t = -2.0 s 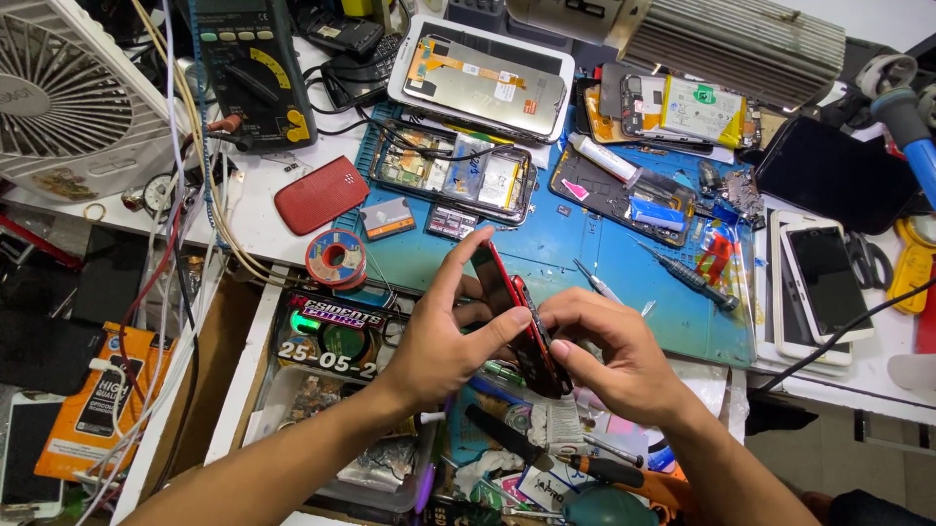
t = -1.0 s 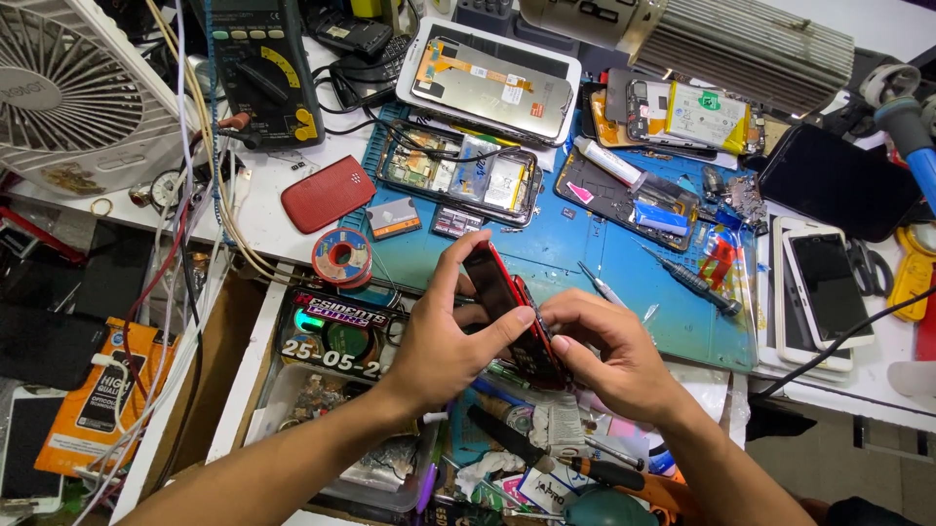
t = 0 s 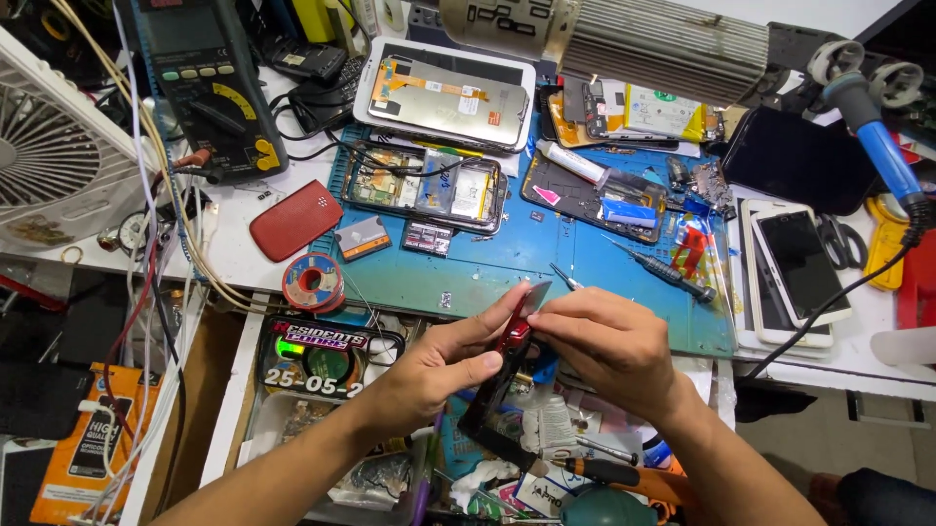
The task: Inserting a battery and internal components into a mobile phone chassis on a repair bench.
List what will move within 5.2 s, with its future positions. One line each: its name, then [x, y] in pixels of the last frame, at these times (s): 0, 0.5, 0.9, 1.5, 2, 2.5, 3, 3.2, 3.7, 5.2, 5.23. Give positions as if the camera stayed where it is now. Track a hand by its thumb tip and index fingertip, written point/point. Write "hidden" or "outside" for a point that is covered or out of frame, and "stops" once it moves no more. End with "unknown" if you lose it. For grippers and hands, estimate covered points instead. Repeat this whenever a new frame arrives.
red and black slider phone: [502, 365] [512, 355] [518, 358] [510, 367] [512, 373] [488, 332] [482, 344] [483, 346] [490, 326] [498, 340] [498, 340]
left hand: [499, 358]/[526, 288] [505, 356]/[519, 287] [514, 360]/[519, 278] [510, 361]/[534, 305] [513, 359]/[534, 297] [468, 299]/[496, 256] [474, 301]/[504, 274] [476, 305]/[503, 276] [497, 343]/[483, 252] [509, 344]/[513, 311] [509, 344]/[513, 308]
right hand: [544, 335]/[533, 321] [541, 335]/[537, 319] [533, 345]/[539, 321] [531, 357]/[555, 348] [538, 362]/[556, 350] [545, 323]/[535, 318] [544, 330]/[530, 323] [541, 329]/[533, 326] [512, 336]/[532, 325] [517, 345]/[541, 341] [517, 346]/[540, 342]

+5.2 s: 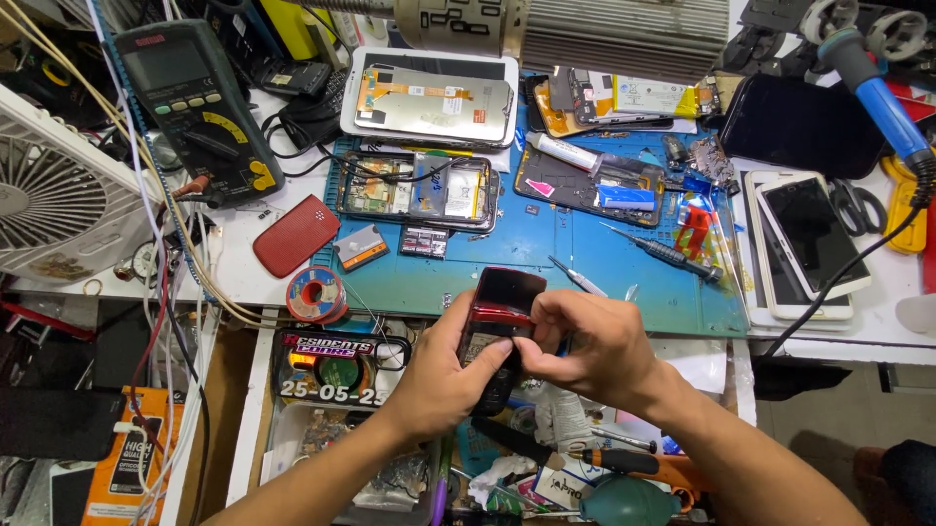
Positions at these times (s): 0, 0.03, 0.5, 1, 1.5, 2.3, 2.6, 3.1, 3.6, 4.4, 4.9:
red and black slider phone: [497, 338] [497, 338] [491, 344] [479, 327] [469, 312] [478, 324] [481, 323] [482, 319] [481, 317] [478, 331] [473, 328]
left hand: [508, 341]/[511, 307] [508, 342]/[511, 304] [507, 348]/[519, 309] [403, 253]/[504, 271] [478, 328]/[451, 245] [512, 348]/[482, 287] [502, 334]/[480, 278] [492, 327]/[483, 280] [484, 325]/[476, 281] [481, 324]/[483, 274] [484, 327]/[483, 280]
right hand: [517, 341]/[540, 336] [517, 342]/[540, 336] [527, 333]/[535, 324] [543, 341]/[537, 312] [526, 346]/[504, 317] [511, 348]/[508, 343] [519, 339]/[509, 334] [525, 332]/[513, 325] [520, 329]/[508, 324] [511, 371]/[497, 339] [515, 363]/[501, 339]

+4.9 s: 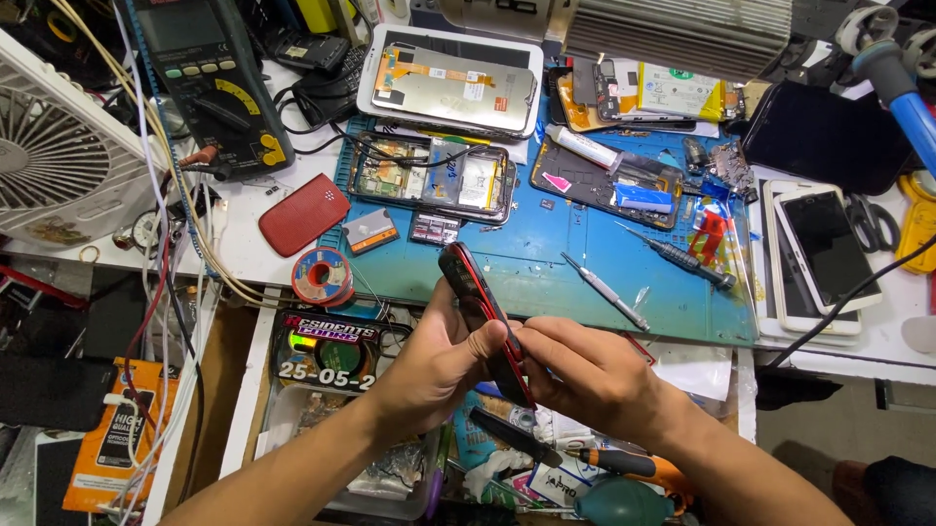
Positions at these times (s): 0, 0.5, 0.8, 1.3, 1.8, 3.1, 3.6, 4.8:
red and black slider phone: [487, 323] [485, 325] [483, 314] [496, 316] [494, 319] [517, 330] [514, 332] [534, 334]
left hand: [499, 322]/[498, 274] [520, 337]/[487, 286] [497, 316]/[483, 277] [503, 323]/[494, 284] [497, 312]/[509, 269] [516, 364]/[532, 294] [505, 345]/[546, 331] [507, 338]/[554, 340]
right hand: [529, 361]/[516, 335] [524, 358]/[521, 345] [533, 344]/[521, 330] [540, 337]/[538, 334] [513, 377]/[501, 336] [528, 387]/[527, 355] [561, 307]/[572, 252] [555, 317]/[577, 249]

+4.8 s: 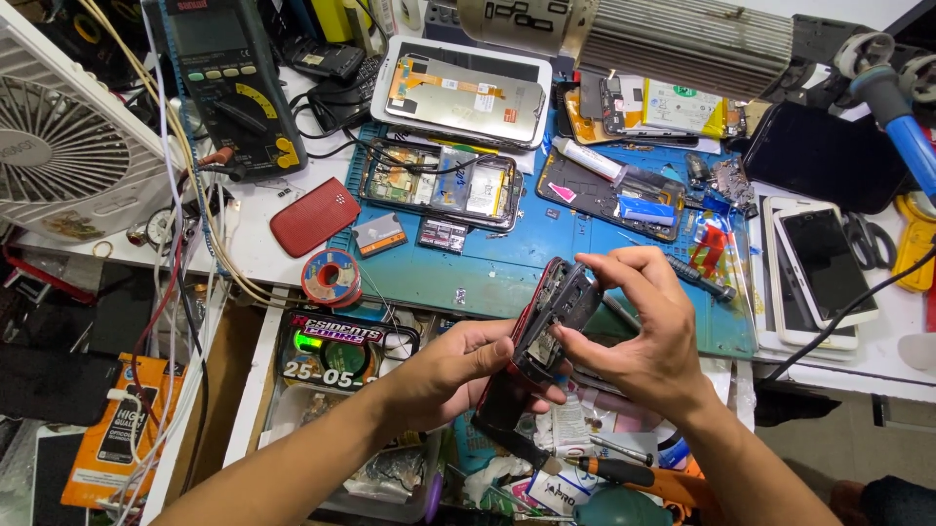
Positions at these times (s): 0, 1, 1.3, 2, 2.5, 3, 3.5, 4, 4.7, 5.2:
red and black slider phone: [538, 339] [541, 332] [541, 331] [543, 333] [534, 317] [520, 308] [525, 316] [529, 318] [529, 318] [551, 322]
left hand: [512, 341]/[558, 346] [516, 353]/[564, 325] [517, 348]/[564, 328] [530, 360]/[553, 314] [540, 369]/[520, 279] [532, 360]/[511, 289] [538, 369]/[518, 296] [540, 370]/[521, 297] [538, 368]/[520, 297] [544, 373]/[545, 301]
right hand: [559, 323]/[582, 256] [560, 319]/[579, 246] [559, 319]/[579, 248] [559, 322]/[574, 251] [569, 319]/[563, 265] [548, 324]/[563, 251] [562, 308]/[562, 262] [573, 301]/[562, 271] [575, 298]/[563, 272] [581, 289]/[569, 260]

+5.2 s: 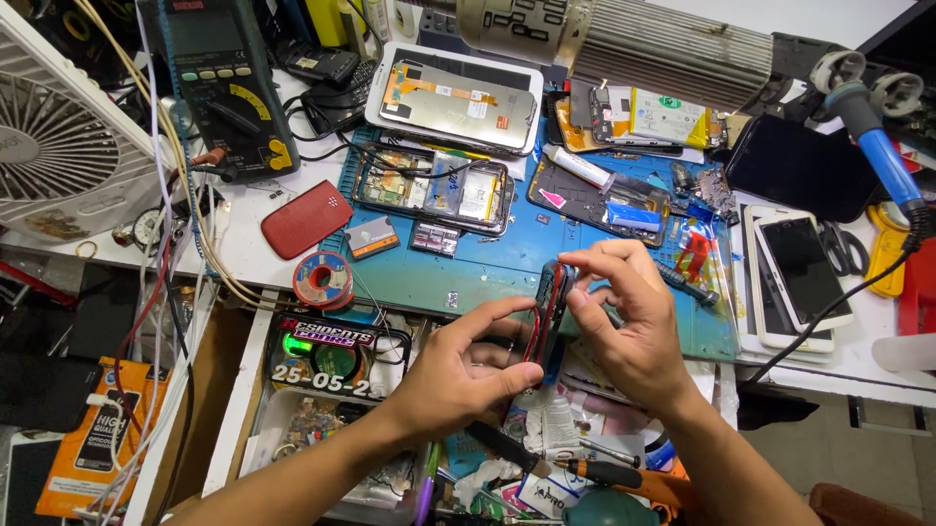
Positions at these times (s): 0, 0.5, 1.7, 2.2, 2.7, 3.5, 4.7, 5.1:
red and black slider phone: [544, 323] [537, 316] [540, 319] [511, 320] [512, 328] [522, 331] [534, 405] [529, 356]
left hand: [537, 373]/[537, 303] [521, 347]/[531, 295] [524, 343]/[539, 297] [473, 296]/[545, 307] [472, 315]/[536, 335] [478, 309]/[534, 331] [518, 379]/[566, 375] [508, 325]/[558, 338]
right hand: [573, 291]/[561, 262] [561, 299]/[557, 250] [551, 319]/[562, 241] [622, 277]/[589, 242] [582, 316]/[560, 296] [593, 301]/[566, 303] [590, 350]/[562, 350] [597, 302]/[562, 269]

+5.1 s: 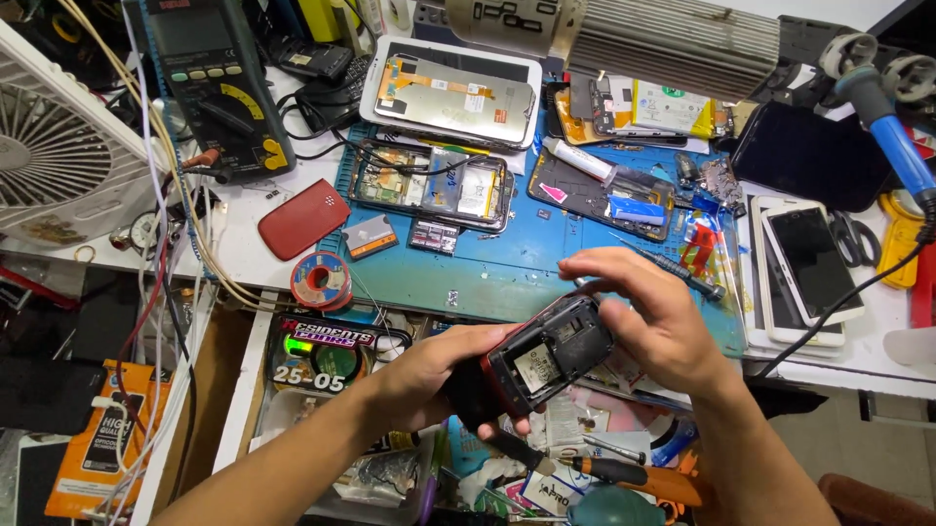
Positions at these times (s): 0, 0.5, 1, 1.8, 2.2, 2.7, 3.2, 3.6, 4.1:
red and black slider phone: [532, 361] [525, 359] [521, 356] [521, 359] [520, 311] [518, 310] [509, 316] stops
left hand: [511, 330]/[563, 340] [499, 313]/[553, 345] [502, 331]/[549, 337] [499, 333]/[512, 345] [497, 339]/[508, 269] [498, 361]/[503, 259] [495, 360]/[485, 279] [497, 356]/[487, 271] [497, 357]/[497, 280]
right hand: [602, 306]/[566, 271] [557, 383]/[537, 309] [557, 381]/[540, 300] [559, 380]/[542, 302] [554, 355]/[565, 269] [558, 360]/[567, 272] [554, 372]/[557, 279] [551, 364]/[538, 306] [561, 372]/[523, 341]

